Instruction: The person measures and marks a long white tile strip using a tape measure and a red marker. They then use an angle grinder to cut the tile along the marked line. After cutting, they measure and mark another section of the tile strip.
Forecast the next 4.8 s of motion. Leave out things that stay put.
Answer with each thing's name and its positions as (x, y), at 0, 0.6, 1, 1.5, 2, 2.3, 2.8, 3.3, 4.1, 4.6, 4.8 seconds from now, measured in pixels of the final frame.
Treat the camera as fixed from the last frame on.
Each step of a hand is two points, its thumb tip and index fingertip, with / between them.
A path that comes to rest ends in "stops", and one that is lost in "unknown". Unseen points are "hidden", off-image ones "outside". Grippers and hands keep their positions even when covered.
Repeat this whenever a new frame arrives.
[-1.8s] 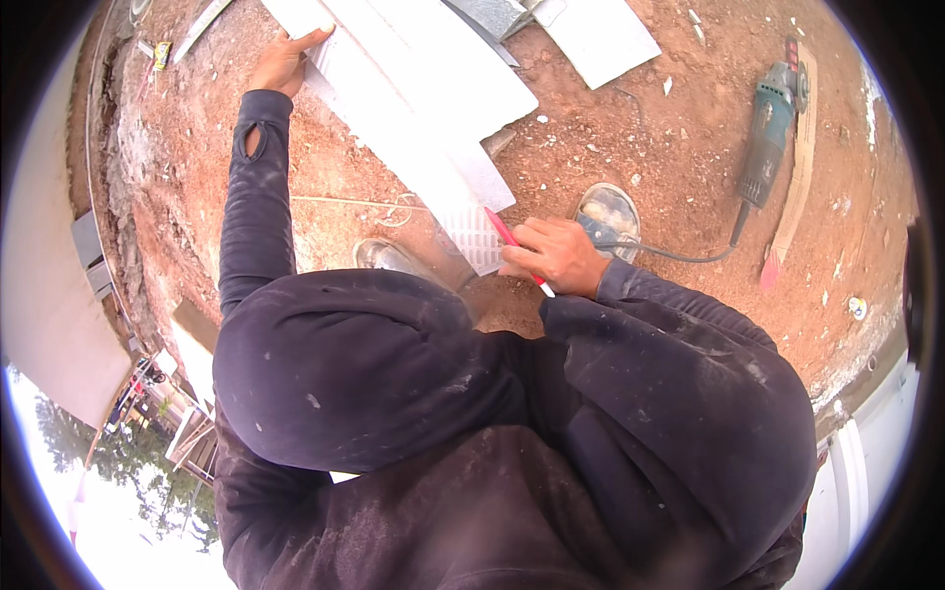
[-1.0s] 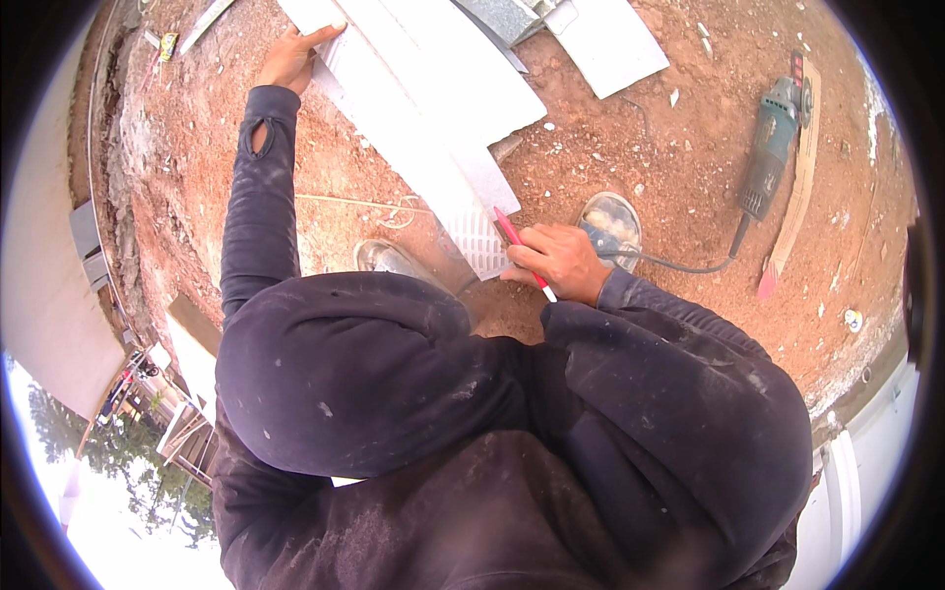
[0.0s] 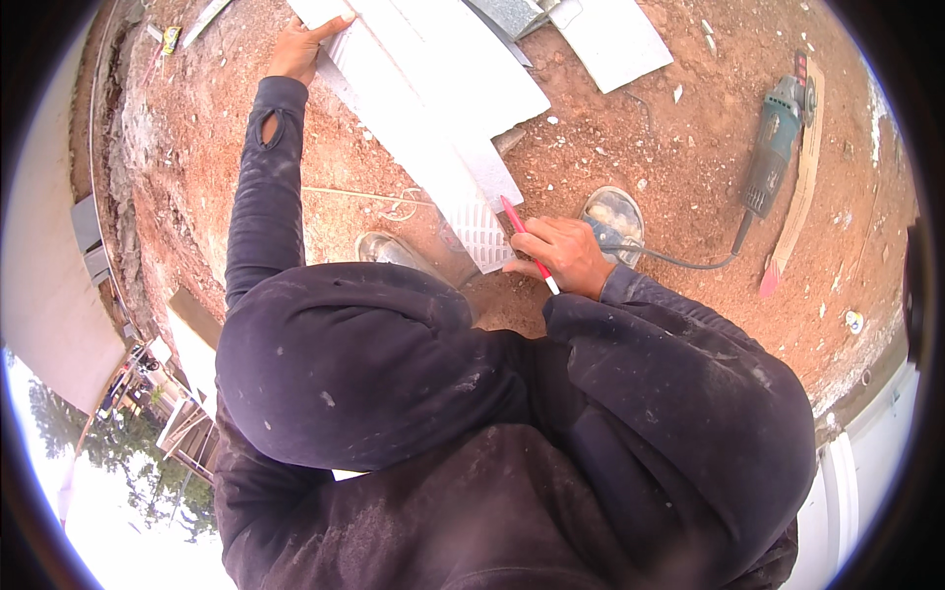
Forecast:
red marker with white end: (529, 245) (533, 243) (534, 244) (532, 244) (539, 240) (539, 229) outside outside outside outside outside
left hand: (341, 20)/(330, 10) (359, 24)/(335, 9) (361, 20)/(339, 5) (358, 21)/(337, 6) (348, 19)/(333, 11) (346, 21)/(334, 11) (359, 18)/(345, 5) (362, 21)/(345, 8) stops
right hand: (514, 269)/(525, 245) (515, 264)/(527, 245) (515, 274)/(527, 246) (516, 266)/(525, 245) (517, 273)/(532, 241) (518, 250)/(528, 226) outside unknown

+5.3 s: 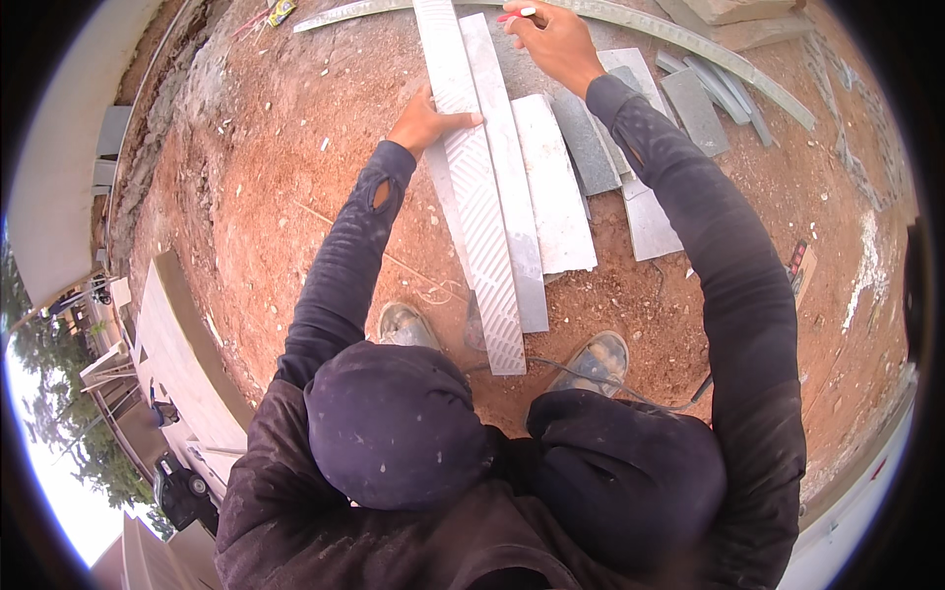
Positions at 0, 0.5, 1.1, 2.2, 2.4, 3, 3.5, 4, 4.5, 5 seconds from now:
red marker with white end: (515, 15) (499, 9) (484, 13) (471, 19) (467, 20) (479, 23) (491, 39) (480, 42) (471, 13) (467, 9)
right hand: (513, 20)/(506, 11) (505, 9)/(498, 8) (501, 7)/(496, 9) (488, 14)/(480, 12) (484, 15)/(479, 12) (485, 21)/(477, 23) (493, 40)/(484, 40) (485, 30)/(485, 37) outside outside/(477, 4)

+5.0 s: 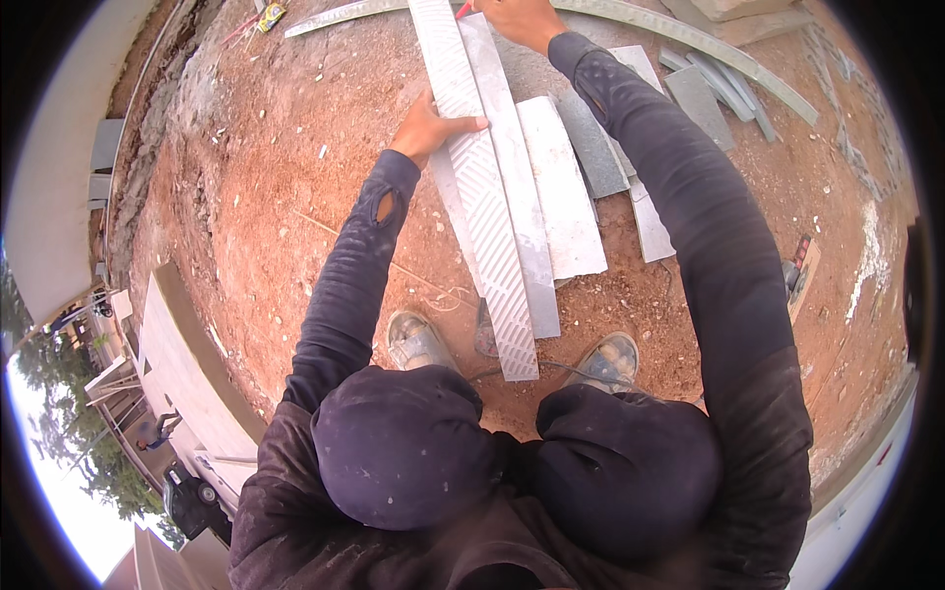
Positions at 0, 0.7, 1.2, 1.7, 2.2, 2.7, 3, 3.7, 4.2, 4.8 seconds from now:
red marker with white end: (465, 9) (474, 19) (499, 63) (505, 90) (511, 121) (535, 175) (544, 213) (554, 279) (561, 382) (558, 346)
long tile strip with ribbed pattern: (478, 183) (479, 184) (480, 184) (477, 190) (480, 188) (477, 188) (474, 191) stops
left hand: (484, 125)/(461, 89) (487, 125)/(466, 89) (485, 121)/(470, 87) (474, 114)/(471, 86) stops
right hand: outside/(475, 3) (482, 7)/(477, 18) (501, 58)/(495, 65) (512, 85)/(511, 87) (525, 117)/(517, 116) (537, 180)/(530, 169) (545, 223)/(538, 210) (553, 288)/(549, 273) (566, 383)/(559, 372) (562, 353)/(559, 342)

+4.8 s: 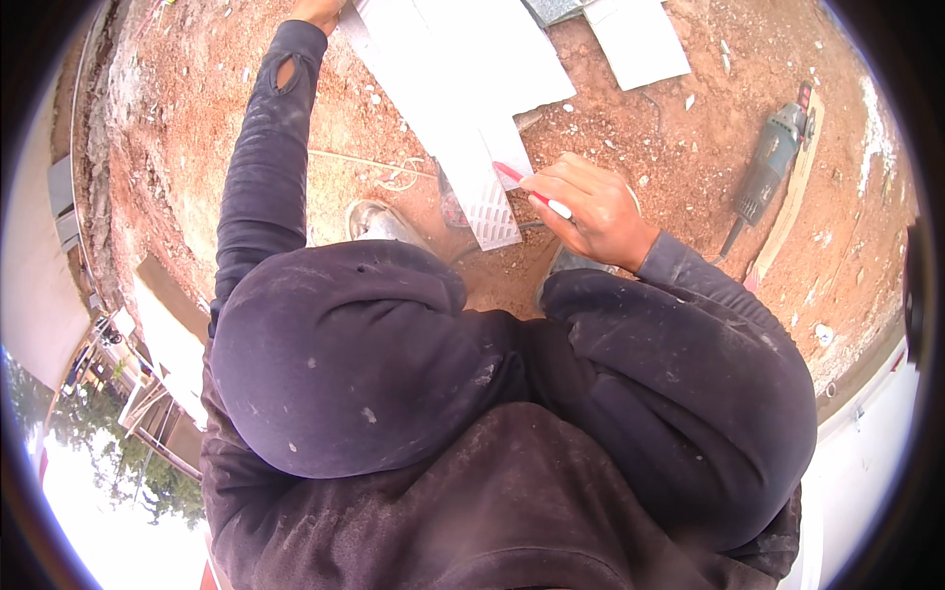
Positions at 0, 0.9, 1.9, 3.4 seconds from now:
red marker with white end: (532, 189) (532, 217) (514, 171) (623, 120)
long tile strip with ribbed pattern: (413, 63) (411, 68) (418, 71) (309, 98)
left hand: outside outside outside (252, 73)/(249, 76)
right hand: (540, 198)/(531, 182) (539, 221)/(534, 211) (515, 179)/(517, 167) (603, 122)/(602, 134)

